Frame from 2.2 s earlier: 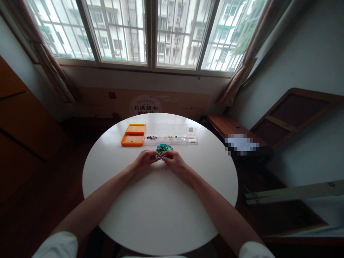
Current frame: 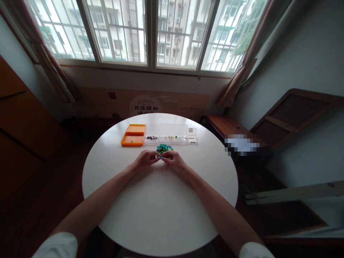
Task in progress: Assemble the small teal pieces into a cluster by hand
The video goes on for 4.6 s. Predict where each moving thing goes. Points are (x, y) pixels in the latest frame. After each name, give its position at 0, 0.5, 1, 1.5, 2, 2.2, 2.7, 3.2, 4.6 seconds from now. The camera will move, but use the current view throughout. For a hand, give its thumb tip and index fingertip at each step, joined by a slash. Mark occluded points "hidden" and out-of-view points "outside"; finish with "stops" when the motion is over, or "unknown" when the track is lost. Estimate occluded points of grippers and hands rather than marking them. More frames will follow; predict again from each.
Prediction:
small teal piece: (161, 158) (161, 158) (161, 156) (160, 156) (160, 156) (160, 156) (160, 156) (157, 152) (131, 140)
right hand: (161, 159)/(161, 158) (161, 159)/(161, 158) (162, 159)/(161, 157) (161, 158)/(161, 157) (162, 158)/(159, 157) (162, 158)/(159, 157) (162, 158)/(159, 157) (164, 155)/(162, 155) (168, 153)/(167, 148)

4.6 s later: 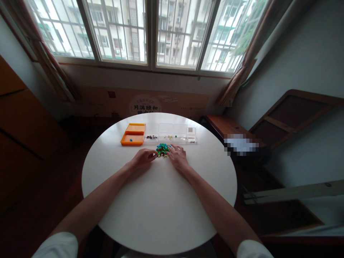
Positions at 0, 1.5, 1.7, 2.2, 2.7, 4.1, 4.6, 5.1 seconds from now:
right hand: (168, 153)/(167, 147) (161, 158)/(160, 156) stops

